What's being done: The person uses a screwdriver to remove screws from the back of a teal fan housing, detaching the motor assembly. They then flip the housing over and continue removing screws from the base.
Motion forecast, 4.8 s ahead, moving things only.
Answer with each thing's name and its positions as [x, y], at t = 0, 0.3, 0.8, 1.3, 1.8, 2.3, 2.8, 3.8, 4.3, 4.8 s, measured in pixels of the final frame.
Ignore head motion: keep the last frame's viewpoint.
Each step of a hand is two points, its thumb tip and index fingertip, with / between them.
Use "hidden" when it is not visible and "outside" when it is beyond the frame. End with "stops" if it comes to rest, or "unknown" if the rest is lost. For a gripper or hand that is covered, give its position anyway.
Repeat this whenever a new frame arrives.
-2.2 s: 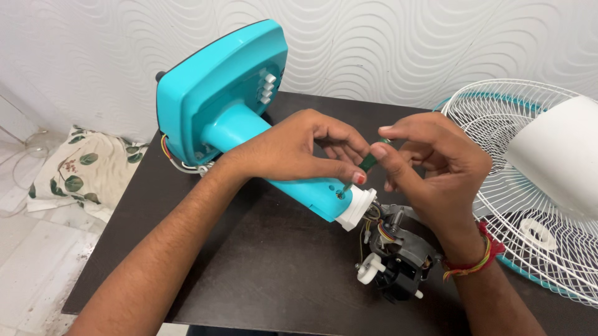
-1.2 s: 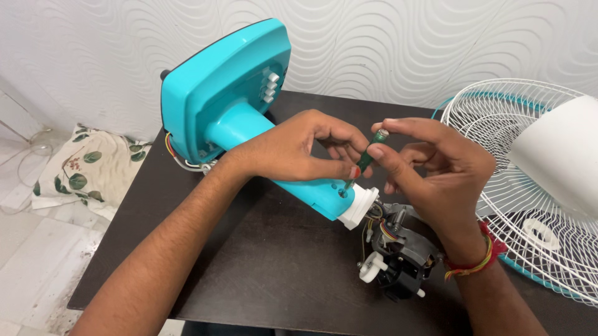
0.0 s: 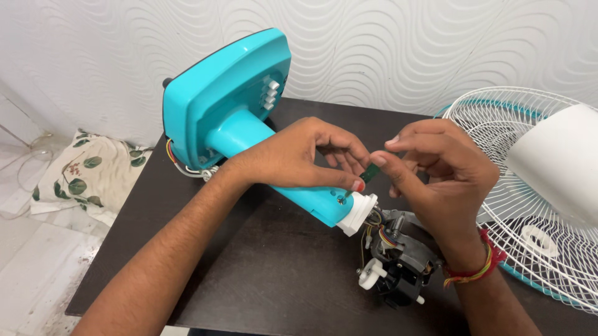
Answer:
right hand: [379, 154]/[392, 144] [385, 151]/[389, 138] [378, 154]/[390, 140] [387, 152]/[393, 132] [383, 150]/[391, 139] [395, 149]/[391, 137] [390, 144]/[393, 135] [390, 147]/[393, 135] [384, 147]/[388, 142] [387, 146]/[390, 135]

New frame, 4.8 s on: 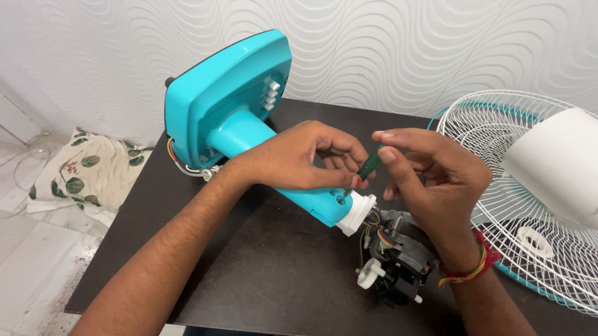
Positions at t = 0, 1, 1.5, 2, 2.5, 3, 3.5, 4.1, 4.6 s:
left hand: [356, 185]/[368, 177] [357, 188]/[363, 175] [364, 183]/[366, 161] [298, 204]/[298, 227] [285, 189]/[330, 214] [284, 204]/[317, 209] [281, 205]/[313, 213] stops
right hand: [385, 148]/[388, 137] [377, 155]/[386, 144] [385, 153]/[396, 139] [379, 158]/[387, 143] [379, 159]/[392, 146] [378, 159]/[374, 145] [374, 157]/[371, 138] [375, 157]/[371, 137] [371, 157]/[376, 141]

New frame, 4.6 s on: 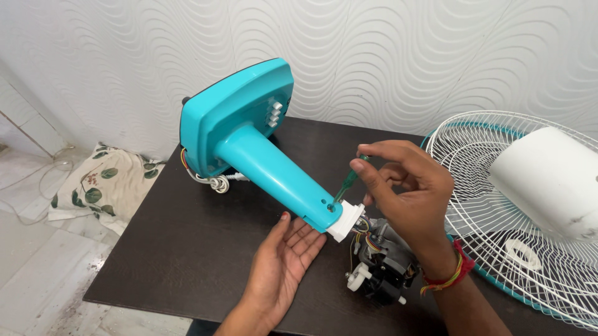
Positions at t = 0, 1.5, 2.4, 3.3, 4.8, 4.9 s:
green-handled screwdriver: [349, 179] [365, 203] [365, 206] [363, 207] [357, 203] [359, 203]
left hand: [282, 214]/[311, 218] [290, 221]/[313, 220] [286, 218]/[311, 218] [292, 221]/[315, 219] stops
right hand: [359, 165]/[363, 151] [340, 217]/[332, 204] [342, 218]/[333, 207] [336, 215]/[335, 209] [335, 215]/[334, 202] [333, 217]/[327, 196]

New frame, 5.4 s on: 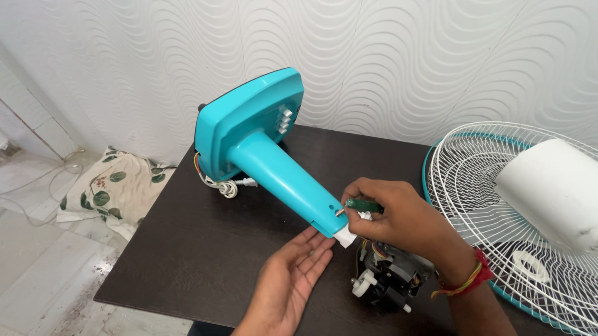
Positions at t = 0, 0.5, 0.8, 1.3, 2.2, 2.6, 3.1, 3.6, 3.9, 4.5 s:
green-handled screwdriver: [371, 206] [377, 206] [388, 201] [385, 206] [389, 193] [425, 199] [483, 266] [498, 300] stops
long metal bolt: [340, 212] [344, 212] [346, 206] [340, 210] [343, 187] [381, 187] [448, 233] [468, 263] [469, 263] [470, 272]
small metal nut: [315, 231] [311, 217] [308, 208] [327, 208] [334, 195] hidden hidden hidden [476, 259] [481, 268]
left hand: [301, 242]/[316, 232] [314, 238]/[322, 241] [298, 204]/[314, 205] [310, 203]/[330, 201] [327, 197]/[335, 188] [366, 186]/[374, 172] [444, 222]/[457, 217] [462, 256]/[482, 257] [473, 261]/[486, 243] [476, 276]/[494, 261]
right hand: [348, 218]/[346, 204] [352, 223]/[347, 209] [361, 217]/[356, 206] [352, 221]/[349, 212] [357, 194]/[350, 179] [392, 201]/[388, 194] [449, 252]/[453, 233] [471, 279]/[474, 264] [471, 280]/[467, 264] [476, 284]/[458, 278]

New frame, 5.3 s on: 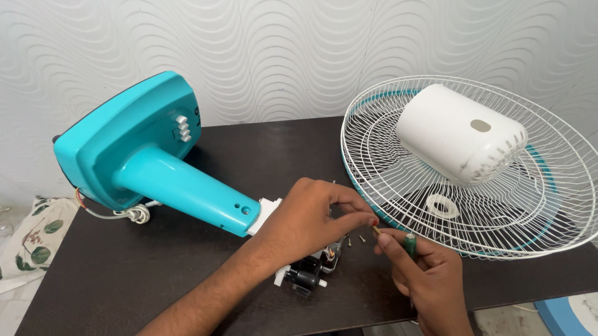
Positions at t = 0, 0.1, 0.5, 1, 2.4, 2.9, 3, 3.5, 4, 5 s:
green-handled screwdriver: [411, 252] [411, 252] [405, 265] [393, 259] [361, 282] hidden hidden hidden hidden hidden
teal fan base housing: [148, 161] [148, 161] [148, 161] [148, 161] [155, 163] [161, 165] [160, 164] [153, 160] [129, 158] [116, 171]
fan motor assembly: [311, 264] [311, 264] [311, 264] [311, 264] [306, 245] [291, 253] [290, 252] [292, 249] [295, 249] [279, 231]
left hand: [370, 223]/[372, 216] [371, 225]/[374, 216] [364, 222]/[371, 215] [353, 222]/[360, 216] [129, 173]/[88, 150] [238, 239]/[248, 191] [239, 216]/[251, 182] [228, 200]/[237, 183] [207, 195]/[218, 179] [197, 214]/[207, 198]
right hand: [387, 240]/[377, 236] [387, 243]/[379, 236] [382, 245]/[385, 237] [374, 247]/[381, 241] [307, 280]/[366, 231] [292, 302]/[336, 205] [290, 305]/[325, 204] [308, 285]/[324, 210] [311, 283]/[326, 206] [302, 264]/[309, 190]

